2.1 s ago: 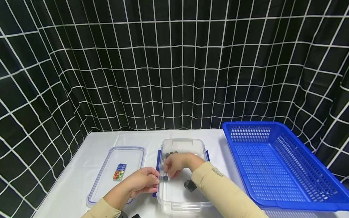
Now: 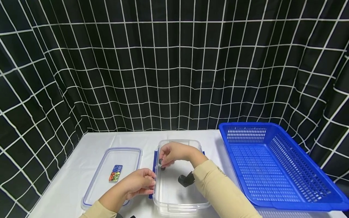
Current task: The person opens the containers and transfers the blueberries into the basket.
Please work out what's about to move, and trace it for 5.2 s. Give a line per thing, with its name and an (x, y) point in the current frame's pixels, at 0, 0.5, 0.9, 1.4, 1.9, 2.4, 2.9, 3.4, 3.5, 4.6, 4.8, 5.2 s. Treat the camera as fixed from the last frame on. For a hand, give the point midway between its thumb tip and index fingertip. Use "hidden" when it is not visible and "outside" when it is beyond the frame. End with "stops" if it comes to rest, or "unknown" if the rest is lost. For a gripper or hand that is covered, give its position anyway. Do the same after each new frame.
dark blueberry: (160, 162) (175, 143) (197, 132) (225, 129) (245, 136) (253, 143) (237, 144) stops
right hand: (171, 157) (184, 142) (203, 131) (227, 129) (246, 135) (254, 142) (254, 138) (238, 128) (232, 127) (185, 138) (178, 142) (173, 152)

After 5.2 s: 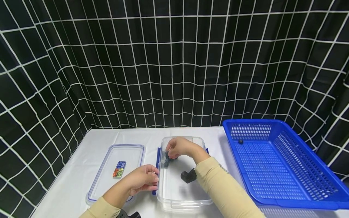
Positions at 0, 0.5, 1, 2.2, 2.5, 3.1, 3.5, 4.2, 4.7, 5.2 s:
dark blueberry: (166, 165) (166, 164) (166, 164) (166, 153) (168, 147) (197, 130) (221, 125) (253, 134) (259, 140) (246, 143)
right hand: (176, 149) (177, 158) (176, 160) (176, 148) (178, 143) (203, 128) (225, 124) (255, 132) (260, 137) (262, 136)

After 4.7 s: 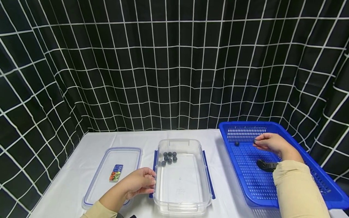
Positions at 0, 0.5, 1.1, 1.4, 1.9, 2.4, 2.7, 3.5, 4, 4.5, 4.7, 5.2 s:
dark blueberry: (254, 141) (242, 145) stops
right hand: (255, 139) (257, 138) (236, 124) (220, 124) (194, 132) (178, 139) (173, 146) (175, 158) (174, 160) (172, 158) (172, 158) (171, 153)

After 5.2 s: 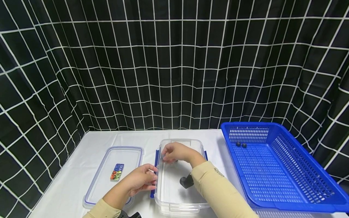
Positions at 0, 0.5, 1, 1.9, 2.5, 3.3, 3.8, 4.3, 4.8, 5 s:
dark blueberry: (163, 157) (164, 151) (182, 136) (236, 127) (254, 139) (239, 147) hidden hidden hidden hidden
right hand: (172, 153) (174, 148) (189, 135) (237, 126) (255, 138) (257, 138) (239, 126) (210, 128) (189, 134) (182, 137)

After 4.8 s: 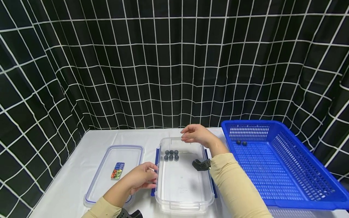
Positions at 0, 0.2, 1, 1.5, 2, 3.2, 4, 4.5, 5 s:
dark blueberry: (176, 157) (176, 157) (176, 157) (175, 159) (175, 162) (181, 138) (226, 125) (244, 133) (251, 139)
right hand: (189, 132) (183, 135) (181, 147) (184, 153) (185, 158) (189, 136) (229, 123) (246, 131) (251, 139)

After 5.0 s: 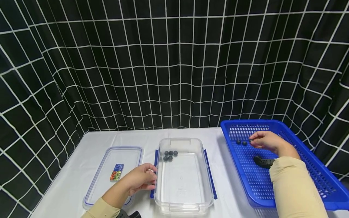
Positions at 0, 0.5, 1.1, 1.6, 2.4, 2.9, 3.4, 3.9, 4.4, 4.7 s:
dark blueberry: (250, 139) (253, 143) (237, 151) stops
right hand: (250, 138) (253, 141) (248, 133) (222, 124) (185, 136) (178, 146) (179, 151) (180, 154) (181, 159) (182, 160)

